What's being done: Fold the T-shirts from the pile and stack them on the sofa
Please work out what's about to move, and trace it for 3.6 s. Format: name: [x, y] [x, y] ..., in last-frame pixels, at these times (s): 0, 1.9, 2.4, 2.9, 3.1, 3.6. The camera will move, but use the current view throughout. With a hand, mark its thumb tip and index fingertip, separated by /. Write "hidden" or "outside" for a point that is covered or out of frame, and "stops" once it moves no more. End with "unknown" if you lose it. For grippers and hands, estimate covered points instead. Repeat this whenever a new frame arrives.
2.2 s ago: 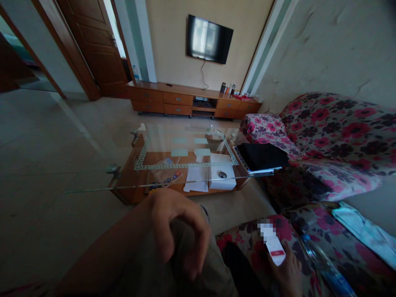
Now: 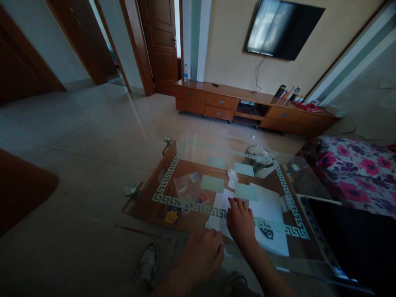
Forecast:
black T-shirt: [356, 243] [356, 243] [381, 250] [377, 243] [383, 242] outside
left hand: [221, 245]/[221, 247] [229, 227]/[227, 231] [230, 233]/[230, 238] [220, 214]/[219, 219] [219, 216]/[219, 220] [222, 229]/[221, 232]

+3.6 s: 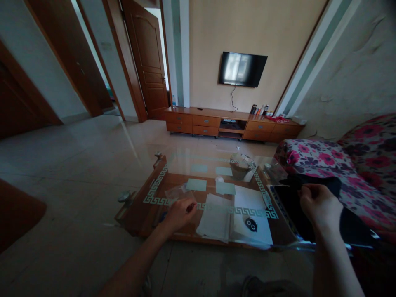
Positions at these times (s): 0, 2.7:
black T-shirt: [322, 210] [121, 184]
left hand: [196, 206]/[196, 211] [159, 188]/[159, 181]
right hand: [305, 190]/[307, 190] [292, 177]/[289, 176]

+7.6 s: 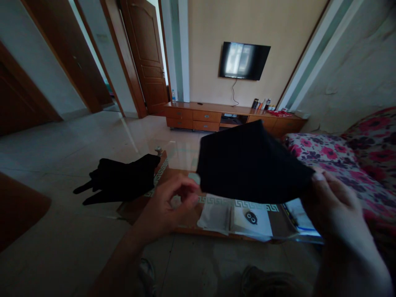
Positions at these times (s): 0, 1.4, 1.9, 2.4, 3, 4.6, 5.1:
black T-shirt: [251, 163] [119, 176] [141, 178] stops
grey T-shirt: [302, 214] [321, 209] [296, 203] [245, 190] [225, 236] [98, 188] [99, 188]
blue printed T-shirt: hidden hidden hidden [336, 225] [336, 225] [307, 207] [305, 206]
left hand: [194, 196]/[194, 189] [132, 180]/[118, 179] [148, 175]/[143, 173] [206, 208]/[209, 201] [220, 226]/[220, 230] [131, 185]/[126, 192] [133, 187]/[121, 200]
right hand: [314, 177]/[306, 174] [300, 210]/[300, 209] unknown

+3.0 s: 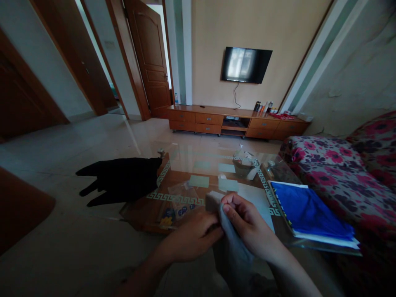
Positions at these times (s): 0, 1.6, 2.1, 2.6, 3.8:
grey T-shirt: [230, 239] [104, 188] [104, 189] [98, 215] [98, 215]
blue printed T-shirt: [309, 212] [312, 211] [311, 210] [314, 213] [112, 146]
left hand: [224, 229]/[223, 233] [134, 187]/[130, 194] [136, 189]/[124, 201] [166, 188]/[161, 196] [126, 171]/[127, 160]
right hand: [227, 204]/[225, 211] [300, 212]/[302, 214] [299, 205]/[305, 208] [299, 197]/[301, 200] [272, 182]/[270, 184]

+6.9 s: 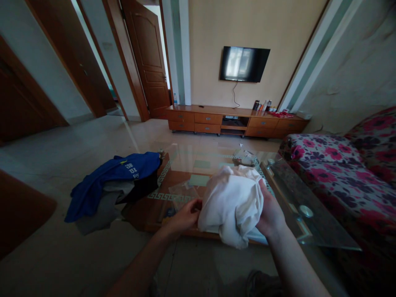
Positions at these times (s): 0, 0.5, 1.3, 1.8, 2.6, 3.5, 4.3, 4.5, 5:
white graphic T-shirt: [232, 205] [226, 206] [223, 208] [222, 211] [213, 209] [213, 219] [217, 213] [215, 218] [219, 215]
left hand: [207, 211]/[206, 206] [208, 209]/[207, 193] [213, 214]/[215, 210] [205, 211]/[208, 209] [179, 184]/[175, 176] unknown
right hand: [256, 178]/[236, 176] [249, 182]/[232, 185] [239, 186]/[232, 187] [235, 188]/[227, 191] unknown

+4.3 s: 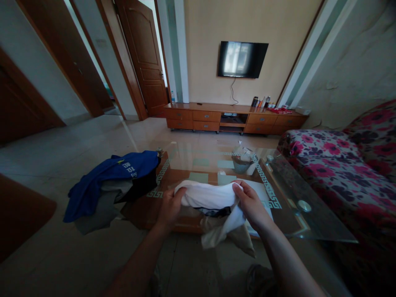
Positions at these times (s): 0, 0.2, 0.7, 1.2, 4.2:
white graphic T-shirt: [215, 210] [213, 215] [218, 211] [201, 211] [195, 199]
left hand: [187, 188]/[189, 190] [184, 186]/[187, 185] [197, 201]/[197, 191] [165, 175]/[174, 173] [169, 182]/[177, 178]
right hand: [234, 186]/[230, 188] [227, 196]/[226, 192] [241, 182]/[239, 185] [232, 211]/[231, 209] unknown

